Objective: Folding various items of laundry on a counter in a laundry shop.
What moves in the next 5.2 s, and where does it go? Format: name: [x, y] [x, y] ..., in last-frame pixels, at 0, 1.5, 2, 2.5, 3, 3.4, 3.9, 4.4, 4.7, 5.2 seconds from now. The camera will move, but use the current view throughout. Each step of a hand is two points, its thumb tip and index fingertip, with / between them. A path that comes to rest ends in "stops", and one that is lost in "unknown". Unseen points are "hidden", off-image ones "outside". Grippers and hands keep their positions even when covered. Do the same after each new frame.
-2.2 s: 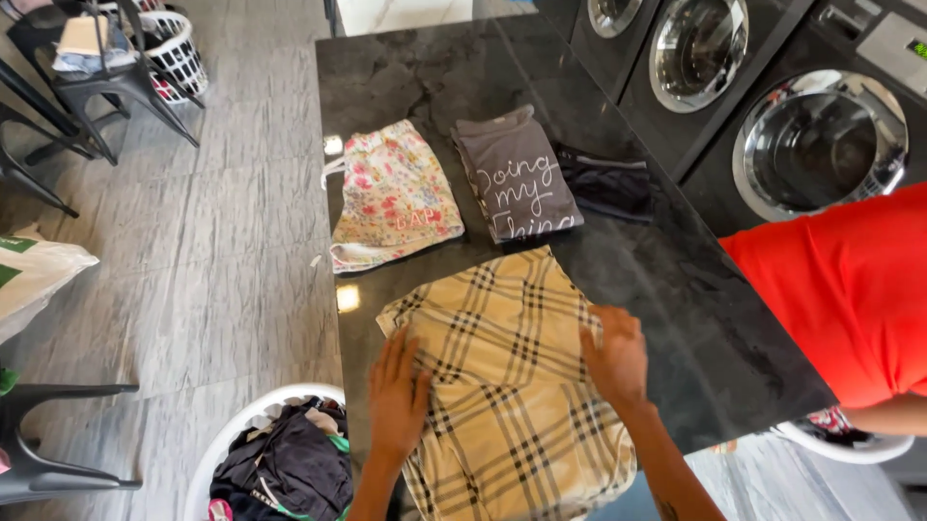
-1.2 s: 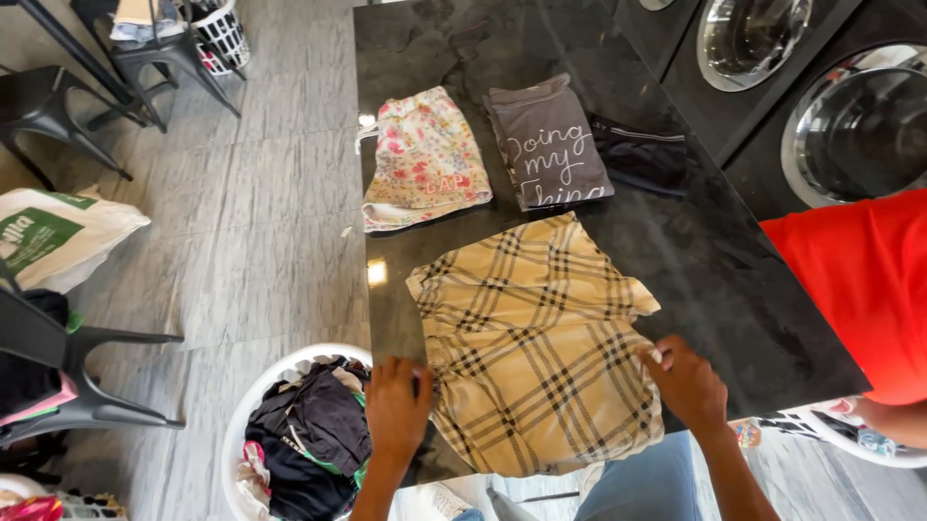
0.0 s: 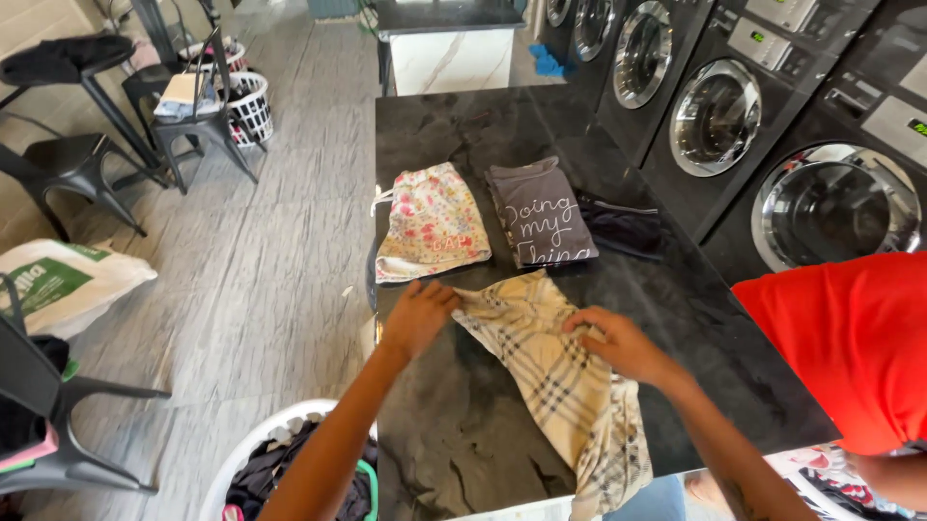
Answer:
beige plaid shorts: [562, 373] [521, 265] [508, 286] [545, 276] [496, 418] [489, 411] [509, 423] [509, 410] [509, 411] [503, 401]
left hand: [440, 313]/[456, 307] [445, 231]/[431, 216] [456, 205]/[452, 182] [387, 262]/[421, 245] [355, 412]/[386, 382] [418, 414]/[403, 395] [452, 396]/[442, 368] [450, 394]/[439, 362] [445, 373]/[437, 347] [464, 379]/[455, 355]
right hand: [581, 341]/[567, 331] [620, 208]/[619, 210] [620, 190]/[618, 177] [668, 329]/[661, 308] [497, 472]/[492, 468] [518, 370]/[509, 347] [593, 353]/[594, 352] [572, 292]/[574, 302] [559, 288]/[572, 292] [537, 365]/[551, 333]

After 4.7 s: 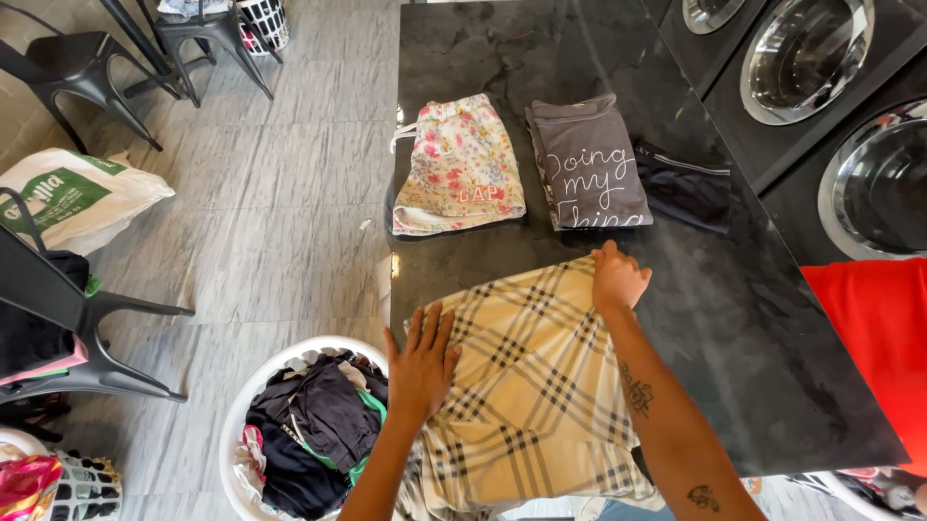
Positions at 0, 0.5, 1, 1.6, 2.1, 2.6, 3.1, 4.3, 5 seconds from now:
beige plaid shorts: [524, 388] [520, 384] [531, 373] [530, 366] [533, 378] [530, 385] [537, 384] [575, 358] [567, 369]
left hand: [459, 346]/[452, 315] [479, 357]/[470, 327] [498, 312]/[482, 280] [499, 365]/[503, 324] [404, 341]/[409, 333] [437, 348]/[423, 348] [444, 347]/[421, 321] [440, 279]/[450, 282] [445, 381]/[447, 319]
right hand: [594, 254]/[608, 261] [563, 349]/[583, 314] [569, 297]/[576, 268] [581, 399]/[592, 354] [669, 421]/[677, 399] [613, 391]/[615, 364] [631, 378]/[638, 363] [692, 252]/[704, 227] [615, 455]/[619, 462]

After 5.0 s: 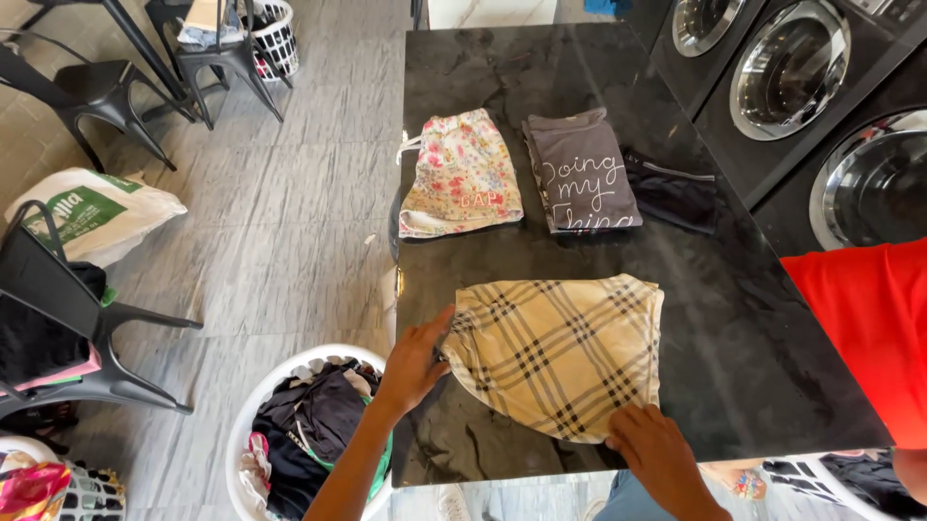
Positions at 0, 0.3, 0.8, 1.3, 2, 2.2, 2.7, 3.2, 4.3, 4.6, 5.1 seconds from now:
beige plaid shorts: [562, 352] [558, 331] [563, 326] [550, 343] [557, 356] [552, 344] [550, 359] [555, 361] [554, 372] [553, 371] [553, 379]
left hand: [449, 365]/[450, 306] [466, 355]/[469, 329] [469, 340]/[475, 324] [452, 328]/[458, 323] [462, 302]/[473, 269] [461, 275]/[462, 239] [436, 339]/[440, 317] [436, 363]/[439, 345] [444, 373]/[425, 384] [440, 379]/[424, 389] [442, 406]/[438, 399]
right hand: [609, 432]/[613, 440] [637, 344]/[637, 351] [635, 327]/[633, 342] [612, 386]/[612, 409] [655, 290]/[650, 280] [704, 250]/[697, 250] [619, 429]/[617, 419] [646, 454]/[640, 451] [667, 419]/[674, 420] [665, 440]/[671, 445] [644, 461]/[656, 455]

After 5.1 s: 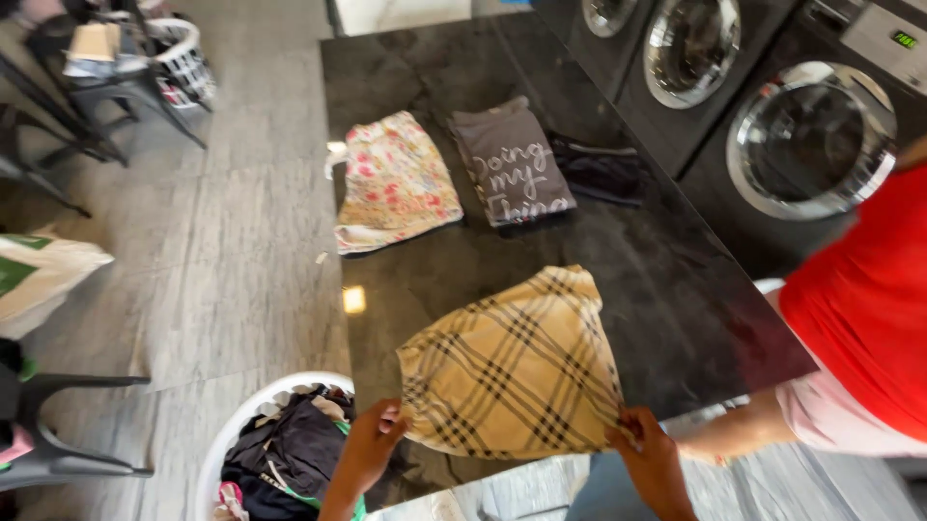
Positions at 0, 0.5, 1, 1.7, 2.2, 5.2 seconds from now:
beige plaid shorts: [514, 369] [512, 318] [499, 244] [505, 353] [501, 357] [494, 339]
left hand: [408, 417]/[404, 411] [375, 295]/[383, 291] [371, 265]/[368, 250] [396, 404]/[391, 395] [454, 344]/[441, 313] [487, 326]/[481, 301]
right hand: [611, 431]/[621, 424] [633, 266]/[641, 254] [635, 253]/[640, 233] [609, 394]/[620, 396] [533, 258]/[538, 254] unknown

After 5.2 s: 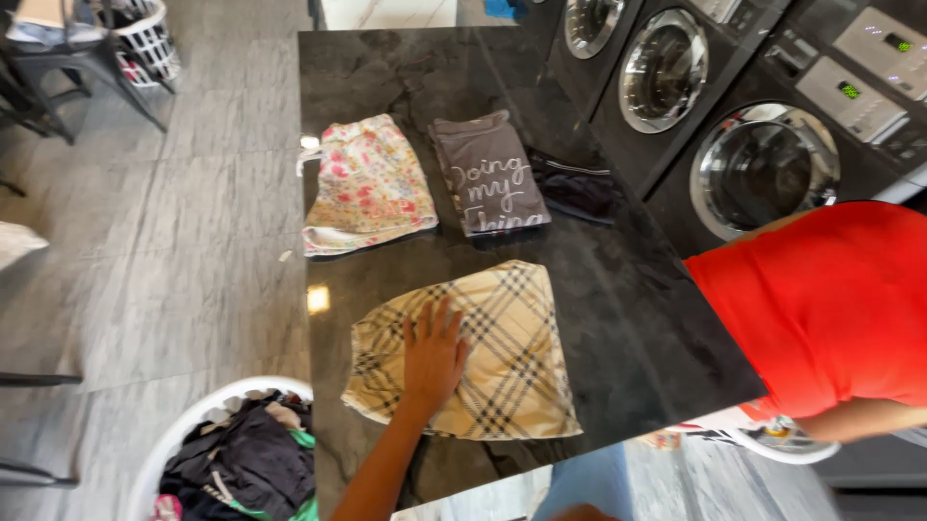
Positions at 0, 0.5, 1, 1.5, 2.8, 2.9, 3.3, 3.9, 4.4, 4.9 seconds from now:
beige plaid shorts: [471, 355] [470, 356] [472, 353] [483, 385] [489, 405] [494, 407] [481, 258] [487, 382] [487, 381] [485, 391]
left hand: [465, 341]/[460, 315] [439, 362]/[430, 324] [401, 364]/[387, 324] [374, 415]/[357, 429] [430, 418]/[412, 442] [415, 397]/[419, 390] [397, 245]/[381, 240] [421, 412]/[408, 416] [420, 357]/[421, 367] [416, 379]/[412, 381]

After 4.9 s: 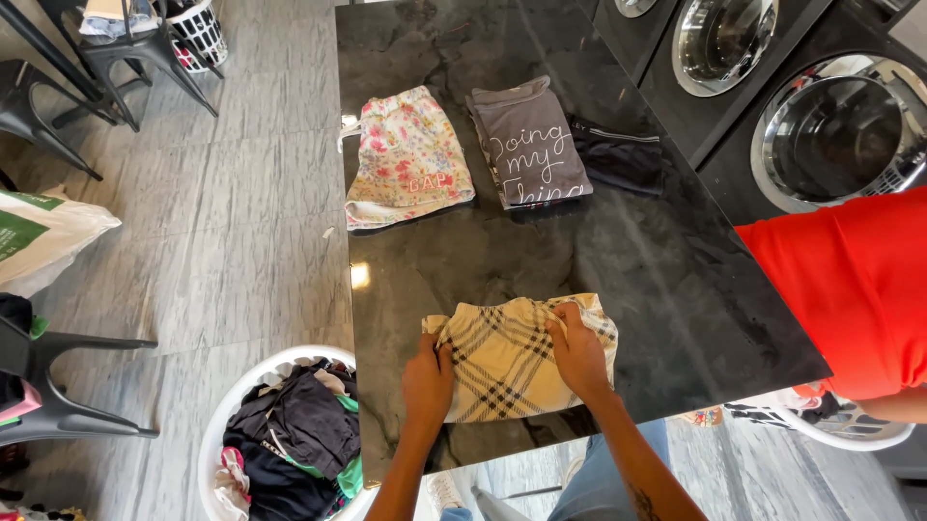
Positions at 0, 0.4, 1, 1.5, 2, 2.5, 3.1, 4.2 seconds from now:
left hand: [447, 345]/[443, 348] [451, 348]/[438, 344] [460, 335]/[447, 337] [462, 354]/[459, 329] [469, 355]/[466, 339] [475, 346]/[478, 323] [465, 329]/[462, 324] [479, 354]/[486, 347]
right hand: [550, 324]/[554, 318] [545, 332]/[569, 322] [564, 326]/[572, 316] [560, 350]/[568, 337] [565, 340]/[564, 333] [579, 315]/[606, 296] [558, 324]/[561, 320] [532, 329]/[581, 302]

